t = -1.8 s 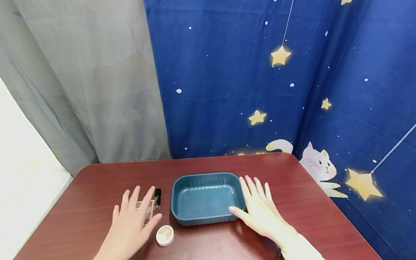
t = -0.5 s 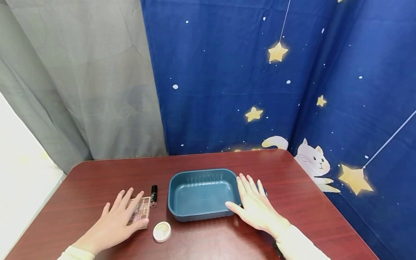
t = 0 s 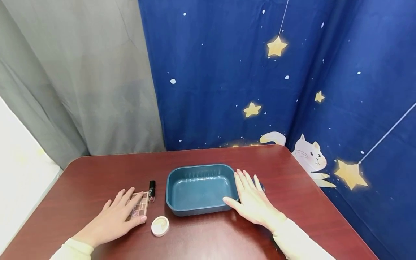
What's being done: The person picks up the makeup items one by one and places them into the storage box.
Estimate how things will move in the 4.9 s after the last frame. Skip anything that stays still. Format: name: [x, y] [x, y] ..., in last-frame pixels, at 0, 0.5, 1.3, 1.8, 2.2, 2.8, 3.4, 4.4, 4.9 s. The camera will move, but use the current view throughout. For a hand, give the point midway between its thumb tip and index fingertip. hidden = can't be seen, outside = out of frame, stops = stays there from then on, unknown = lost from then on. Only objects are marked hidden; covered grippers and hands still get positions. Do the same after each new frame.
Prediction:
eyeshadow palette: [132, 206] [132, 206] [133, 205] [134, 204] [134, 203] [135, 201] [134, 199] [138, 194] [139, 193]
left hand: [140, 206] [140, 208] [141, 208] [142, 207] [142, 205] [142, 202] [141, 200] [146, 195] [146, 194]

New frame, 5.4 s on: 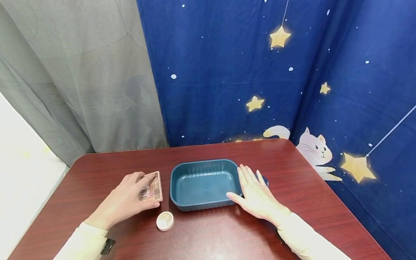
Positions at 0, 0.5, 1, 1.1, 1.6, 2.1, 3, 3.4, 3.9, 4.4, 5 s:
eyeshadow palette: [145, 188] [148, 187] [151, 187] [151, 187] [153, 185] [154, 184] [159, 183] [161, 182] [161, 182] stops
left hand: [153, 189] [156, 188] [159, 187] [159, 187] [161, 186] [162, 186] [167, 184] [169, 183] stops

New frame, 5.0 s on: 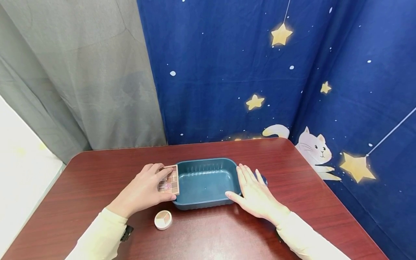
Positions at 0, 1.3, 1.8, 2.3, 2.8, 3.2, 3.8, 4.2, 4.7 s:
eyeshadow palette: [162, 181] [170, 179] [172, 179] [173, 178] [175, 178] [177, 177] [180, 177] stops
left hand: [170, 182] [177, 181] [179, 181] [181, 180] [183, 180] [185, 179] [188, 179] stops

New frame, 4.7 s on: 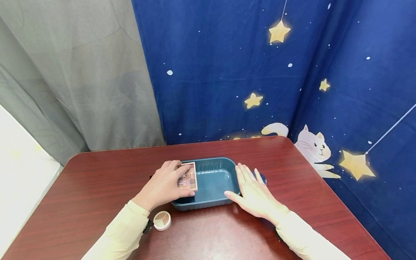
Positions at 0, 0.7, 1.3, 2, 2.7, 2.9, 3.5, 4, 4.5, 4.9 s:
eyeshadow palette: [181, 178] [184, 178] [187, 178] [189, 178] [190, 179] [190, 180] [191, 180] stops
left hand: [189, 180] [192, 180] [195, 180] [198, 180] [199, 181] [199, 181] [199, 182] stops

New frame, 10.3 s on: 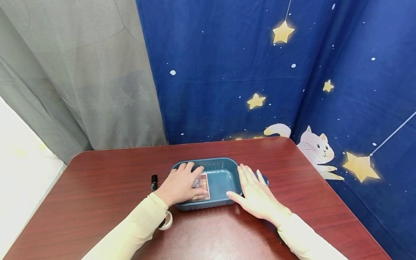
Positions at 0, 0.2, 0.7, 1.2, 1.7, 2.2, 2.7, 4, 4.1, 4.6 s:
left hand: [201, 180] [200, 180] [198, 176] [196, 173] [193, 170] [188, 169] [184, 169] [169, 169] [168, 168] [163, 165]

